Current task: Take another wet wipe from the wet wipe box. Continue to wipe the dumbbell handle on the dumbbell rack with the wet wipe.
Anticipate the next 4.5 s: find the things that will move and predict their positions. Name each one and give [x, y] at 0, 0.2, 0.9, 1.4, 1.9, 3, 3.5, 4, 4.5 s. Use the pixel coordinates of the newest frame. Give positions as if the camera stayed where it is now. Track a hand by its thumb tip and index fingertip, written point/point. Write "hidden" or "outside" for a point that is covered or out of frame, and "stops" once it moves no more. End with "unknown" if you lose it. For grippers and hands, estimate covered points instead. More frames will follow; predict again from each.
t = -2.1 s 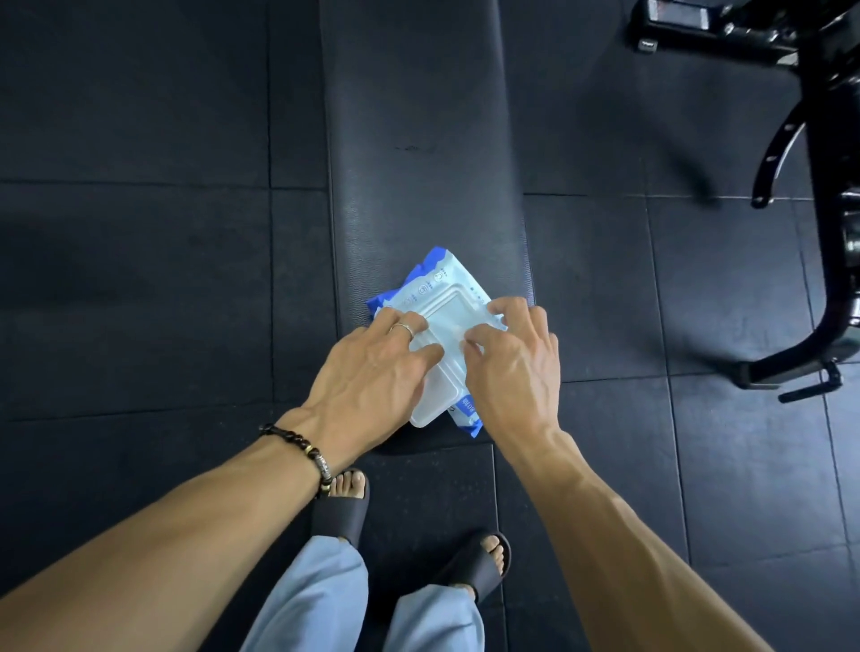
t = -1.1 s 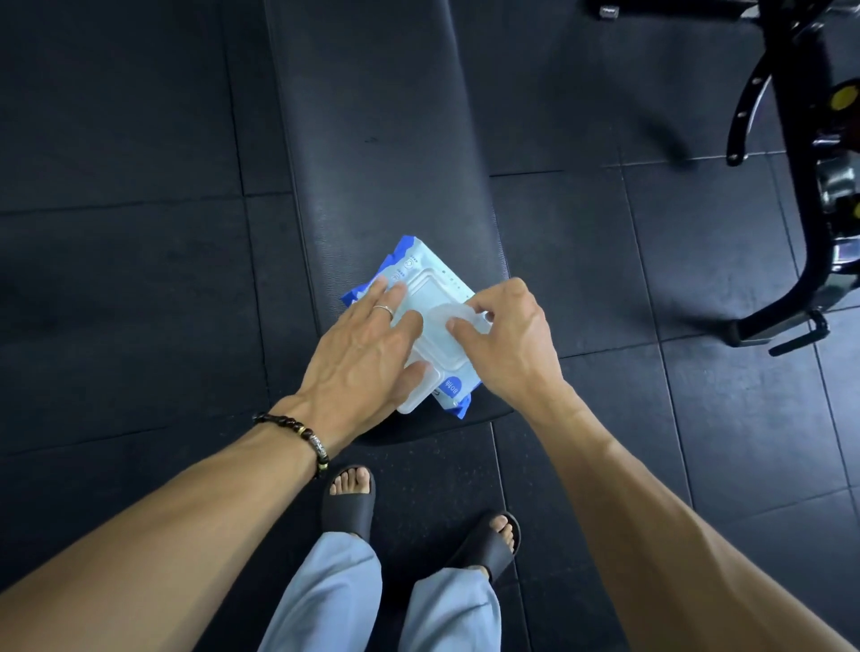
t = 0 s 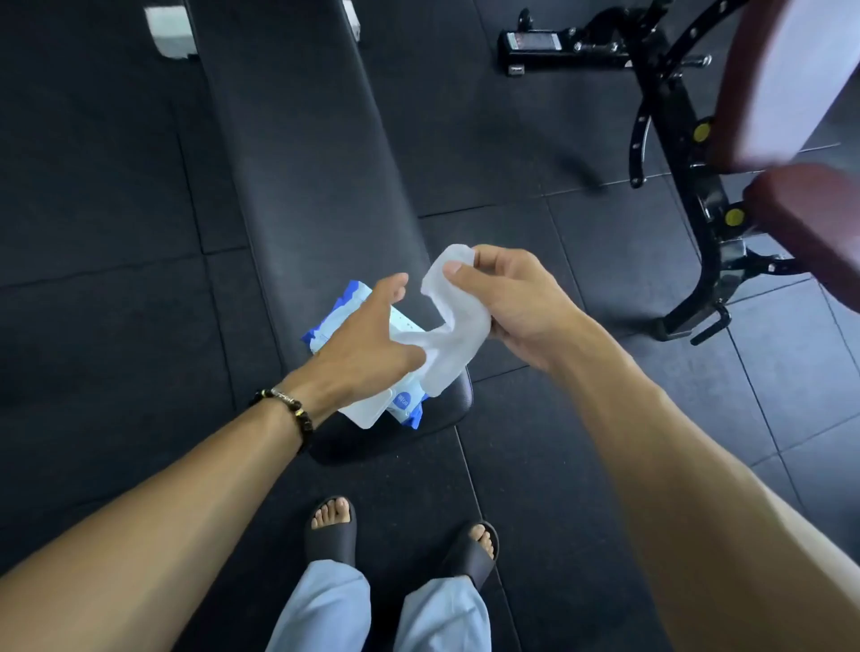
white wet wipe: [457, 320] [505, 333] outside outside outside hidden outside outside outside
left hand: [419, 354]/[415, 280] [494, 332]/[479, 321] outside outside outside outside outside outside outside
right hand: [445, 266]/[444, 287] [511, 237]/[510, 269] outside outside outside unknown

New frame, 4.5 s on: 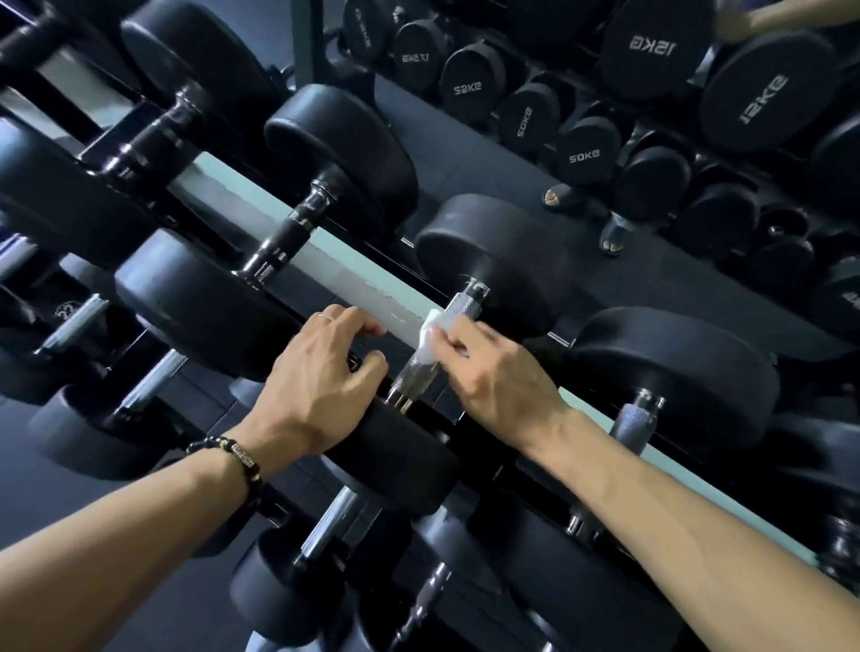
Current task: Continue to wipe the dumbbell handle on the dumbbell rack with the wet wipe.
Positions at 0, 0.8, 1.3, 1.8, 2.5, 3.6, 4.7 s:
white wet wipe: [431, 331] [426, 343] [406, 375] [429, 339] [450, 305] [415, 354] hidden
left hand: [378, 349]/[384, 331] [357, 357]/[346, 335] [359, 357]/[348, 337] [360, 359]/[350, 342] [360, 359]/[353, 344] [359, 361]/[354, 353] [359, 360]/[354, 352]
right hand: [460, 353]/[434, 331] [450, 354]/[421, 358] [425, 402]/[391, 397] [453, 353]/[417, 351] [466, 329]/[430, 316] [447, 368]/[432, 342] [455, 343]/[420, 344]

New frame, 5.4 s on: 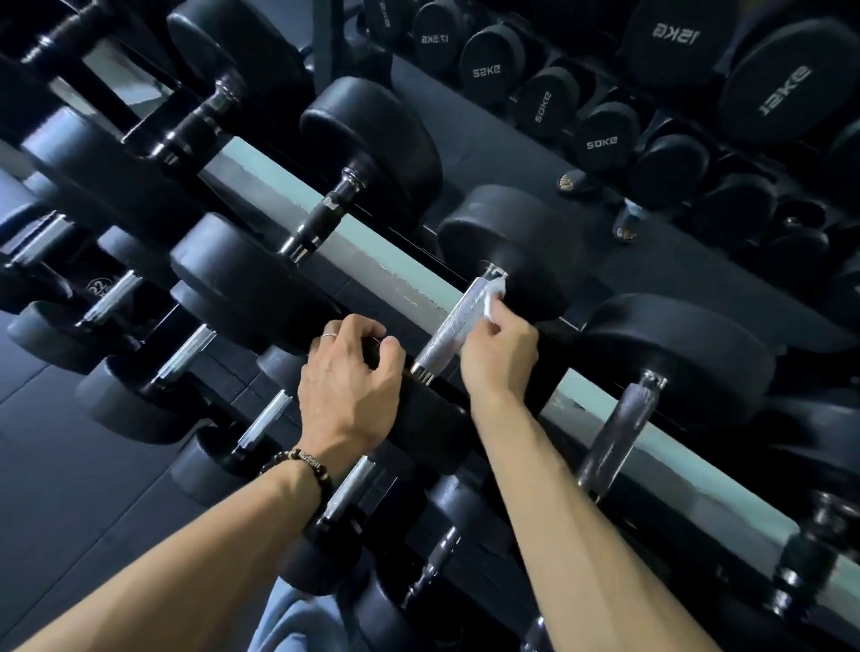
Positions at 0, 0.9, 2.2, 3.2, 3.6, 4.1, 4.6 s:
white wet wipe: [493, 294] [466, 333] [440, 359] [450, 355] [474, 323] [467, 333] [474, 329]
right hand: [496, 327]/[474, 311] [457, 356]/[446, 348] [428, 364]/[441, 362] [445, 347]/[455, 352] [473, 310]/[476, 312] [468, 334]/[462, 338] [486, 324]/[471, 335]

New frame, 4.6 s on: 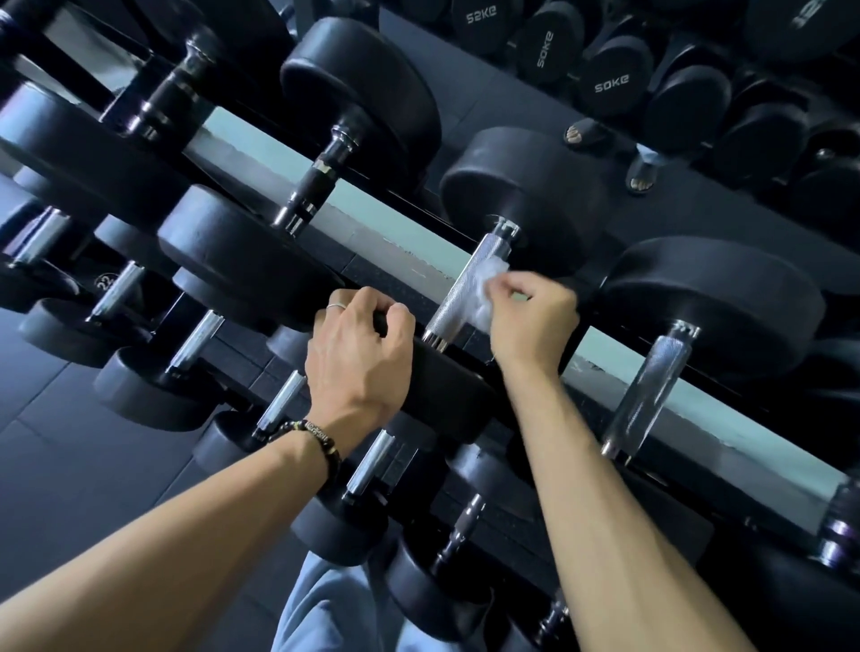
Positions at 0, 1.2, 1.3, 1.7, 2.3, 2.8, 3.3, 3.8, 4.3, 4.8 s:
white wet wipe: [486, 290] [497, 279] [489, 293] [499, 284] [464, 333] [496, 286] [501, 319] [447, 289] [453, 269] [486, 229]
left hand: [395, 304]/[401, 319] [393, 305]/[400, 320] [393, 305]/[399, 321] [394, 306]/[401, 325] [395, 306]/[399, 324] [394, 305]/[401, 322] [402, 305]/[409, 317] [433, 257]/[433, 249] [451, 278]/[441, 300] [485, 238]/[466, 270]
right hand: [499, 283]/[484, 297] [482, 269]/[488, 273] [478, 280]/[481, 284] [491, 280]/[488, 275] [471, 337]/[465, 347] [498, 294]/[503, 295] [509, 318]/[507, 327] [480, 286]/[472, 280] [482, 335]/[471, 326] [488, 347]/[460, 344]

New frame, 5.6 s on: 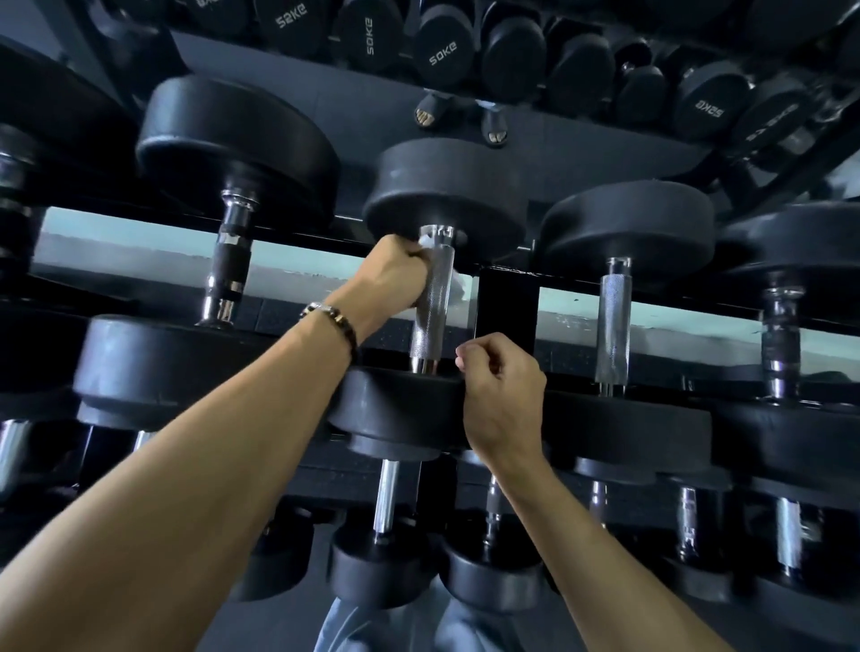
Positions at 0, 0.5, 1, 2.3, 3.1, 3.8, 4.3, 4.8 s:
white wet wipe: [425, 251] [421, 303] [413, 331] [431, 235] [403, 337] [307, 350] [141, 338] [268, 219]
left hand: [427, 259]/[442, 280] [423, 287]/[426, 318] [410, 323]/[418, 333] [428, 249]/[444, 258] [403, 319]/[410, 336] [291, 343]/[307, 331] [118, 309]/[126, 273] [121, 278]/[165, 313]
right hand: [468, 346]/[453, 362] [465, 358]/[453, 365] [459, 360]/[453, 370] [458, 361]/[453, 367] [457, 361]/[454, 374] [295, 334]/[301, 280] [154, 339]/[141, 308] [293, 225]/[274, 233]

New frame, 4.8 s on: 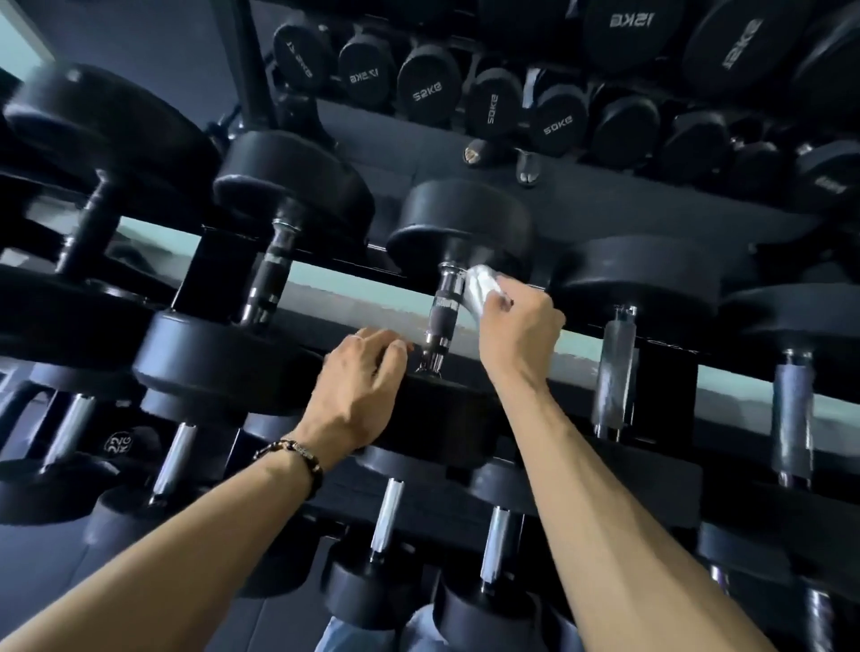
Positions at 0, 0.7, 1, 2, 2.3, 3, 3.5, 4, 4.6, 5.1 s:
white wet wipe: [481, 289] [441, 302] [445, 282] [439, 289] [434, 282] [421, 320] [436, 284] [428, 332] [448, 297] [439, 339]
left hand: [399, 338]/[399, 363] [393, 339]/[401, 365] [391, 341]/[401, 361] [399, 349]/[398, 343] [398, 349]/[397, 349] [390, 348]/[400, 351] [391, 347]/[401, 356] [390, 348]/[398, 365] [390, 348]/[403, 360] [392, 349]/[404, 356]
right hand: [504, 296]/[483, 301] [477, 314]/[435, 294] [481, 309]/[438, 290] [470, 303]/[424, 304] [468, 299]/[423, 299] [456, 338]/[416, 340] [466, 301]/[420, 291] [467, 351]/[426, 353] [447, 348]/[417, 318] [435, 337]/[429, 312]

